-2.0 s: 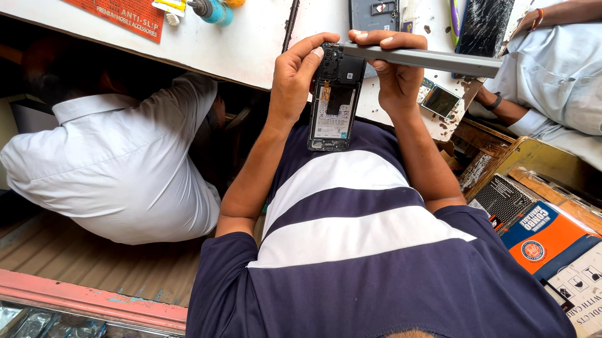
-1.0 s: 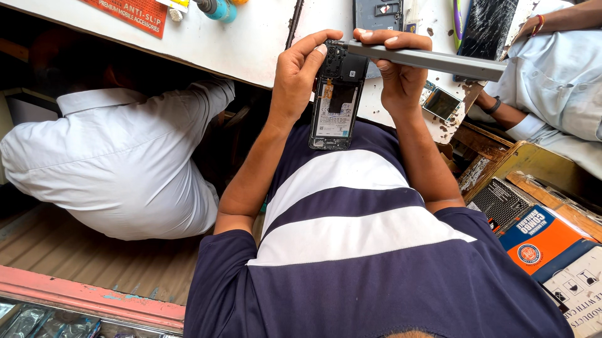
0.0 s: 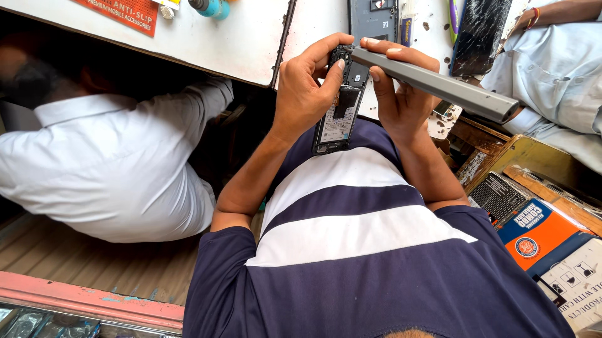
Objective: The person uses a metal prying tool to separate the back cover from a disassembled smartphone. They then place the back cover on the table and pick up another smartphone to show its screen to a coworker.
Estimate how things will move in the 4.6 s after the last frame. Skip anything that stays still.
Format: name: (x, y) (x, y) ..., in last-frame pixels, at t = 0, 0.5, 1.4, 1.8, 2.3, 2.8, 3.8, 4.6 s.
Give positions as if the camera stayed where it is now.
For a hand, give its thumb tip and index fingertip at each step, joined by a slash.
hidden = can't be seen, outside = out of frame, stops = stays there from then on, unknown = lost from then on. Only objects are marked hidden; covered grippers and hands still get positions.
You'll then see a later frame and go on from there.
opened smartphone with exposed battery: (341, 100) (340, 100) (331, 92) stops
grey pen-shaped electric screwdriver: (429, 81) (428, 79) (486, 2) (489, 3) (452, 34) (449, 38) (448, 44) (439, 64)
left hand: (341, 63)/(350, 34) (341, 62)/(350, 33) (329, 45)/(324, 37) (328, 47)/(326, 35) (327, 50)/(335, 31) stops
right hand: (372, 68)/(394, 51) (371, 67)/(391, 49) (446, 6)/outside (444, 5)/outside (403, 44)/(412, 23) (402, 48)/(411, 27) (401, 52)/(413, 32) (388, 65)/(404, 45)

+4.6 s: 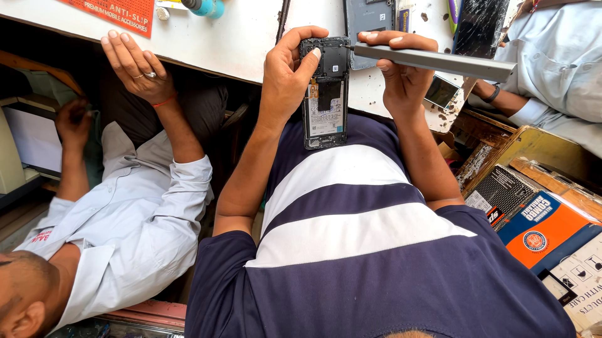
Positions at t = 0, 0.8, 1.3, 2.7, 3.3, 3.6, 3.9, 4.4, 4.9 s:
grey pen-shaped electric screwdriver: (431, 60) (432, 62) (433, 64) (427, 78) (506, 2) (486, 1) (481, 2) (478, 3) (438, 57)
right hand: (380, 64)/(396, 43) (381, 65)/(394, 44) (376, 61)/(397, 44) (366, 65)/(391, 52) (462, 12)/outside (440, 7)/outside (439, 6)/outside (434, 7)/outside (385, 64)/(402, 43)

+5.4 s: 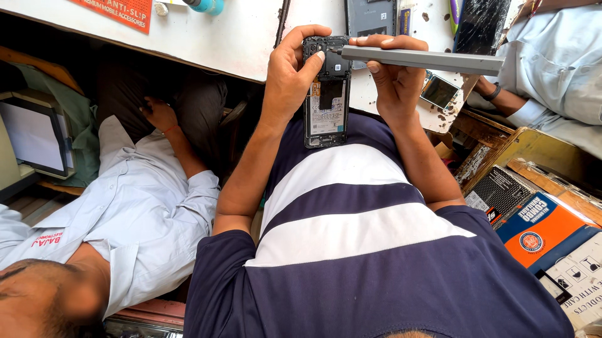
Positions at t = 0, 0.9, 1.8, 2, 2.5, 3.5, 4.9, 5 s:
grey pen-shaped electric screwdriver: (419, 59) (413, 71) (418, 72) (418, 71) (480, 14) (452, 31) (424, 28) (416, 39)
left hand: (321, 55)/(329, 33) (321, 59)/(335, 33) (319, 61)/(337, 32) (318, 62)/(337, 33) (313, 51)/(327, 29) (311, 51)/(326, 32) (314, 45)/(330, 28) (311, 44)/(330, 27)
right hand: (370, 63)/(386, 44) (362, 66)/(382, 49) (365, 67)/(385, 50) (363, 65)/(384, 47) (428, 19)/(448, 0) (402, 43)/(417, 21) (373, 38)/(390, 17) (366, 43)/(383, 23)

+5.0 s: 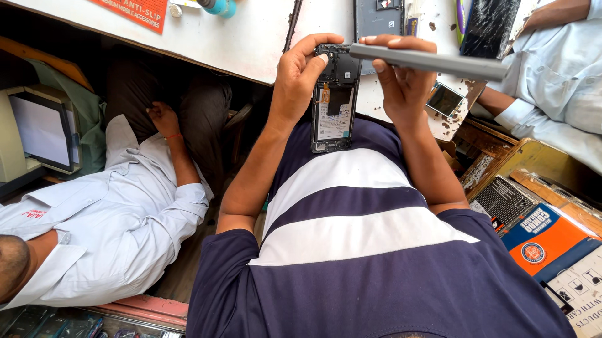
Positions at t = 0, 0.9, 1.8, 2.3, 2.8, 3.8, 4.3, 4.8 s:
opened smartphone with exposed battery: (336, 98) (288, 122) (282, 108) (294, 95) (312, 110) (307, 103) (318, 95) (336, 78)
grey pen-shaped electric screwdriver: (425, 60) (306, 55) outside outside (416, 1) outside outside outside
left hand: (323, 58)/(343, 43) (240, 91)/(266, 76) (247, 73)/(258, 62) (267, 45)/(277, 37) (289, 59)/(309, 44) (267, 72)/(290, 55) (288, 62)/(309, 39) (309, 39)/(332, 15)
right hand: (377, 60)/(394, 43) (281, 83)/(282, 69) (351, 1)/outside outside (385, 13)/(391, 5) (374, 0)/outside outside outside

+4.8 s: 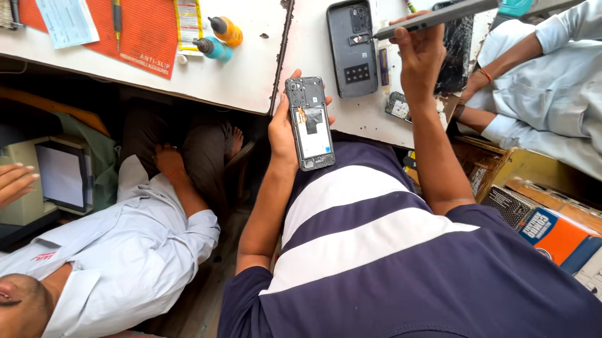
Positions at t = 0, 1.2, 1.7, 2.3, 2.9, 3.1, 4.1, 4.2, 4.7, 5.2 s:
grey pen-shaped electric screwdriver: (438, 16) (420, 55) (411, 61) (407, 63) (408, 67) (407, 66) (401, 70) (402, 69) (380, 87) (378, 82)
left hand: (281, 93)/(299, 70) (324, 100)/(327, 92) (323, 102)/(325, 100) (318, 101)/(321, 100) (317, 102)/(320, 102) (316, 102)/(318, 101) (318, 98)/(320, 97) (318, 99)/(320, 90) (322, 106)/(297, 66) (324, 105)/(301, 68)
right hand: (400, 28)/(410, 17) (384, 73)/(388, 58) (375, 82)/(377, 66) (367, 86)/(373, 69) (366, 87)/(374, 70) (365, 87)/(371, 69) (359, 87)/(369, 71) (360, 87)/(370, 70) (336, 96)/(346, 80) (335, 92)/(345, 76)

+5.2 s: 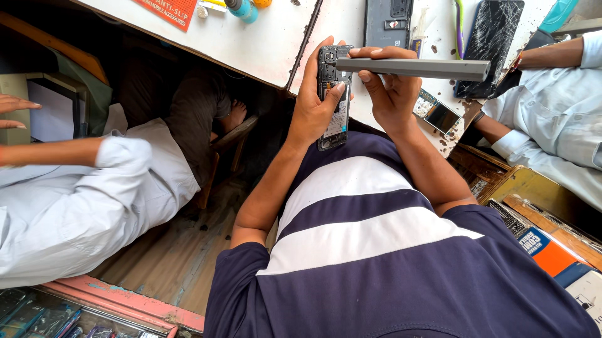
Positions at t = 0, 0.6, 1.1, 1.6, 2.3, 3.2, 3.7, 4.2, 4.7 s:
grey pen-shaped electric screwdriver: (411, 68) (408, 63) (408, 64) (407, 64) (405, 78) (480, 29) (464, 30) (469, 30) (472, 35)
left hand: (346, 84)/(330, 39) (343, 87)/(331, 38) (343, 87)/(331, 38) (344, 88)/(331, 39) (347, 83)/(335, 39) (338, 77)/(330, 57) (337, 72)/(329, 56) (338, 72)/(331, 56) (341, 74)/(333, 53)
right hand: (362, 72)/(377, 55) (355, 67)/(373, 52) (353, 66)/(373, 52) (352, 66)/(372, 52) (354, 77)/(373, 61) (449, 32)/(463, 25) (446, 31)/(464, 22) (443, 33)/(462, 22) (454, 36)/(465, 29)

